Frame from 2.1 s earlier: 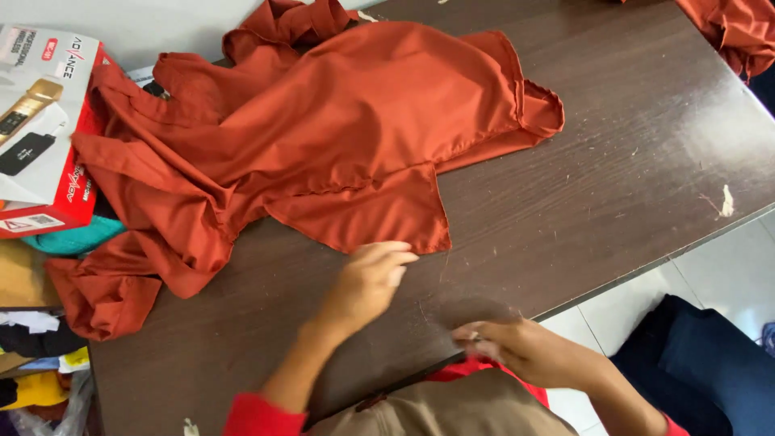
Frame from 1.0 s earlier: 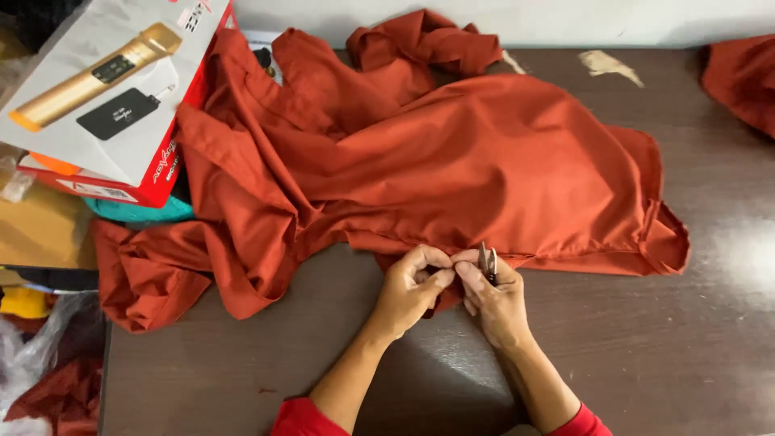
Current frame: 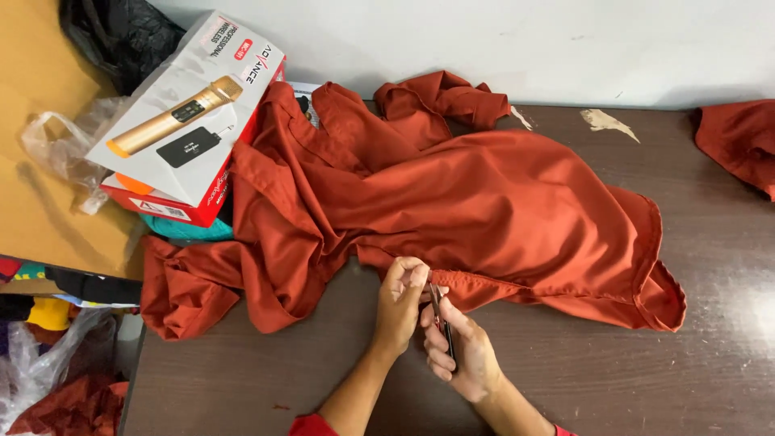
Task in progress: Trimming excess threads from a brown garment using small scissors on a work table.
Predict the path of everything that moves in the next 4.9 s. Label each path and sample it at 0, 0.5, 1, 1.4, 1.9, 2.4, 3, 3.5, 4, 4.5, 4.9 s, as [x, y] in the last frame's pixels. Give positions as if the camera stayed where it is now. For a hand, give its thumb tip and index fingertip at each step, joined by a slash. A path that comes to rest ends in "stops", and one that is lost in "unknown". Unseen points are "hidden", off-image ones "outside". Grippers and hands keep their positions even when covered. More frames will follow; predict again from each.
rust-brown garment: [418, 200] [422, 198] [415, 213] [425, 207] [428, 207] [433, 216] [434, 214] [452, 211] [458, 206] [460, 207] [451, 200]
small thread scissors: [442, 320] [452, 313] [493, 285] [489, 312] [504, 359] [471, 366] [470, 367] [514, 368] [518, 372] [533, 302] [528, 315]
left hand: [424, 269]/[425, 273] [433, 278]/[435, 285] [404, 302]/[414, 305] [359, 329]/[353, 306] outside [347, 390]/[351, 395] [283, 256]/[289, 258] [278, 192]/[285, 192] [631, 273]/[644, 255] [488, 304]/[475, 285] [499, 297]/[497, 295]
right hand: [444, 298]/[424, 322] [451, 290]/[436, 313] [471, 280]/[464, 277] [489, 320]/[493, 307] [495, 362]/[494, 344] [471, 372]/[468, 348] [473, 373]/[469, 348] [499, 358]/[496, 346] [503, 356]/[496, 348] [516, 295]/[507, 291] [499, 301]/[503, 289]

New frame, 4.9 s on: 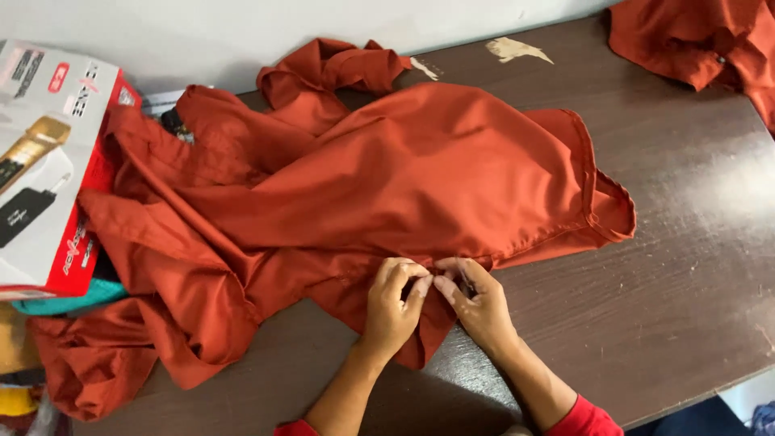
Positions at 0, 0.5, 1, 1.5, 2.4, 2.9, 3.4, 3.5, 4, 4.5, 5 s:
rust-brown garment: [339, 194] [330, 197] [332, 197] [335, 196] [334, 197] [329, 199] [329, 199] [315, 196] [286, 245] [274, 199] [257, 212]
small thread scissors: [466, 283] [469, 322] [464, 289] [462, 291] [463, 291] [459, 290] [507, 300] [542, 310] [474, 336] [399, 201] [358, 336]
left hand: [431, 275]/[427, 274] [415, 272]/[415, 269] [416, 272]/[416, 265] [417, 274]/[419, 271] [427, 279]/[426, 274] [427, 280]/[426, 273] [391, 284]/[409, 267] [336, 289]/[361, 268] [168, 343]/[179, 314] [273, 283]/[258, 248] [267, 299]/[257, 272]
right hand: [435, 277]/[437, 263] [448, 340]/[455, 346] [449, 296]/[453, 288] [446, 297]/[455, 290] [451, 292]/[458, 288] [449, 292]/[458, 288] [485, 285]/[484, 292] [518, 298]/[517, 308] [460, 331]/[445, 312] [399, 205]/[386, 178] [356, 341]/[342, 326]

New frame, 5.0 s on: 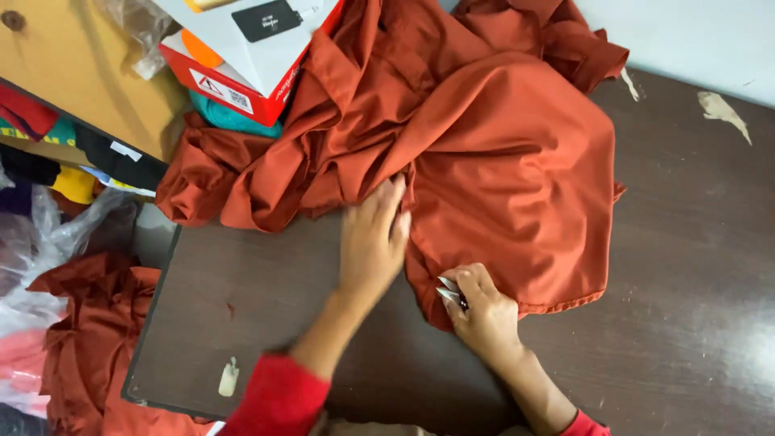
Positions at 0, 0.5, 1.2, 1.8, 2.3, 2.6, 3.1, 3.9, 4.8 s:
rust-brown garment: [424, 133] [424, 129] [419, 129] [424, 131] [433, 129] [433, 129] [427, 130] [429, 136] [454, 137]
small thread scissors: [453, 292] [495, 269] [486, 286] [465, 295] [514, 279] [501, 302] [483, 293] [482, 306] [632, 313]
left hand: [412, 217]/[414, 188] [438, 281]/[447, 263] [434, 267]/[447, 263] [436, 273]/[450, 263] [388, 306]/[387, 316] [412, 305]/[416, 298] [451, 300]/[458, 278] [419, 269]/[426, 272] [461, 319]/[457, 298]
right hand: [446, 295]/[444, 276] [469, 270]/[463, 275] [471, 290]/[460, 283] [470, 302]/[454, 273] [504, 284]/[499, 262] [473, 299]/[471, 285] [466, 292]/[463, 288] [472, 314]/[474, 309] [597, 307]/[594, 296]

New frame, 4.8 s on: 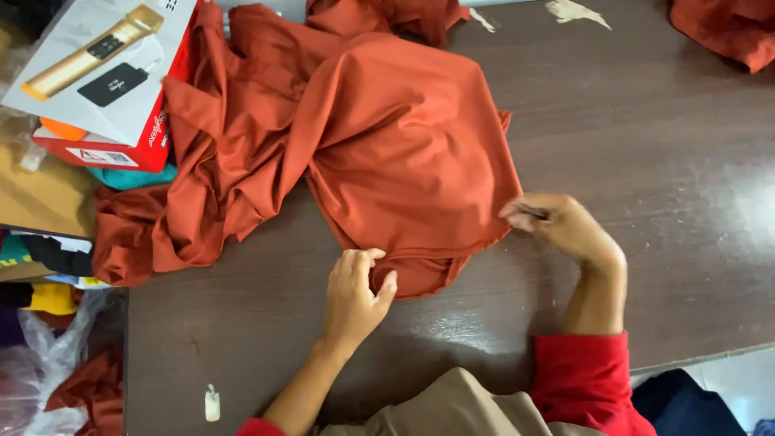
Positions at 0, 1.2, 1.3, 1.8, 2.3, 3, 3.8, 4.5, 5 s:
rust-brown garment: [327, 121] [330, 131] [330, 134] [331, 124] [326, 126] [301, 135] [299, 135] [302, 134] [303, 130]
small thread scissors: [530, 212] [504, 189] [501, 186] [505, 186] [449, 275] [403, 323] [417, 267] [458, 277] [415, 288]
left hand: [393, 274]/[381, 257] [385, 270]/[380, 256] [386, 268]/[381, 256] [384, 268]/[380, 256] [371, 240]/[372, 240] [372, 247]/[381, 248] [375, 250]/[383, 254] [374, 252]/[382, 263] [349, 277]/[360, 283]
right hand: [502, 219]/[497, 211] [481, 192]/[487, 209] [479, 190]/[483, 206] [483, 185]/[477, 193] [437, 278]/[433, 265] [382, 341]/[385, 325] [389, 282]/[413, 265] [441, 291]/[438, 292] [404, 299]/[412, 277]

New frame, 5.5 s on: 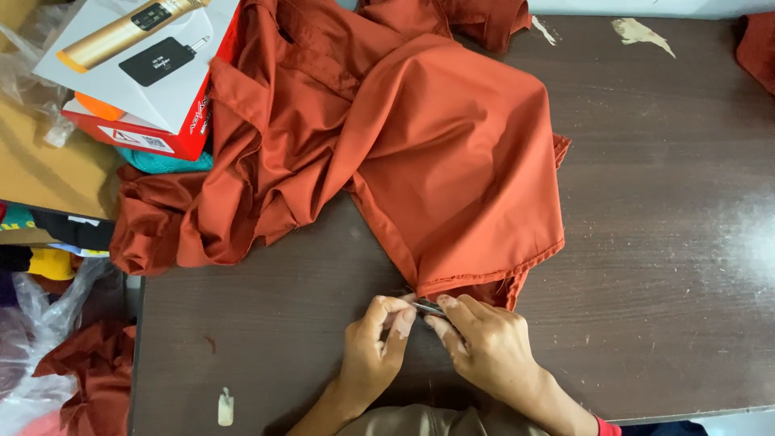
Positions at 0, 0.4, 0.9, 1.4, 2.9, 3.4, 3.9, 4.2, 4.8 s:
rust-brown garment: [361, 133] [362, 135] [366, 137] [370, 139] [372, 138] [377, 141] [384, 146] [378, 146] [378, 142]
small thread scissors: [431, 309] [435, 303] [484, 280] [481, 288] [578, 305] [523, 299] [533, 317] [512, 318] [518, 301]
left hand: [409, 317]/[412, 313] [411, 316]/[414, 316] [433, 291]/[421, 283] [428, 296]/[432, 287] [414, 291]/[423, 276] [439, 284]/[456, 269] [486, 294]/[494, 287] [481, 289]/[477, 291] [483, 294]/[478, 294]
right hand: [432, 318]/[441, 302] [437, 313]/[443, 302] [454, 278]/[456, 282] [467, 296]/[467, 292] [538, 296]/[545, 286] [497, 296]/[494, 299] [523, 325]/[513, 314] [501, 325]/[513, 306] [510, 309]/[514, 299]

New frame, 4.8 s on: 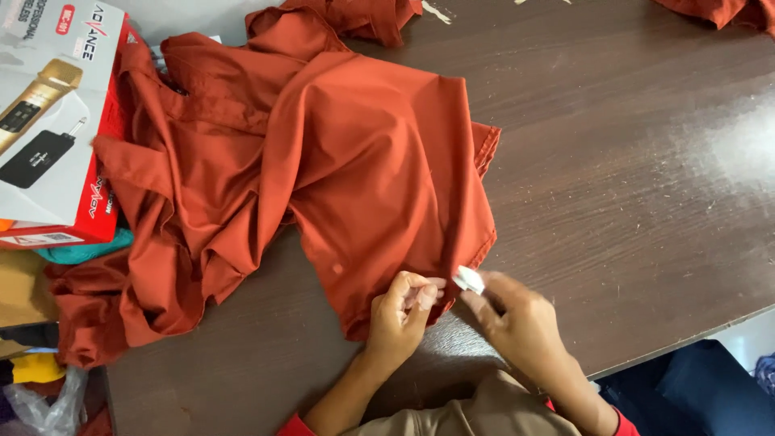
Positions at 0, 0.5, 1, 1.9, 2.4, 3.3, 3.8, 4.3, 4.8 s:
rust-brown garment: [288, 172] [293, 172] [298, 175] [298, 196] [344, 211] [338, 212] [344, 216] [337, 213] [337, 212]
small thread scissors: [475, 285] [604, 259] [485, 232] [575, 193] [572, 205] [568, 231] [591, 240] [708, 282] hidden
left hand: [431, 290]/[430, 290] [413, 286]/[432, 291] [427, 318]/[416, 294] [315, 328]/[294, 326] [227, 322]/[231, 286] [251, 323]/[235, 285] [263, 314]/[260, 282] [247, 329]/[257, 284] [248, 327]/[253, 284]
right hand: [468, 295]/[471, 284] [573, 270]/[573, 285] [477, 239]/[483, 240] [568, 202]/[556, 182] outside [539, 222]/[554, 241] [556, 237]/[551, 239] [660, 285]/[673, 304] [707, 326]/[702, 320]

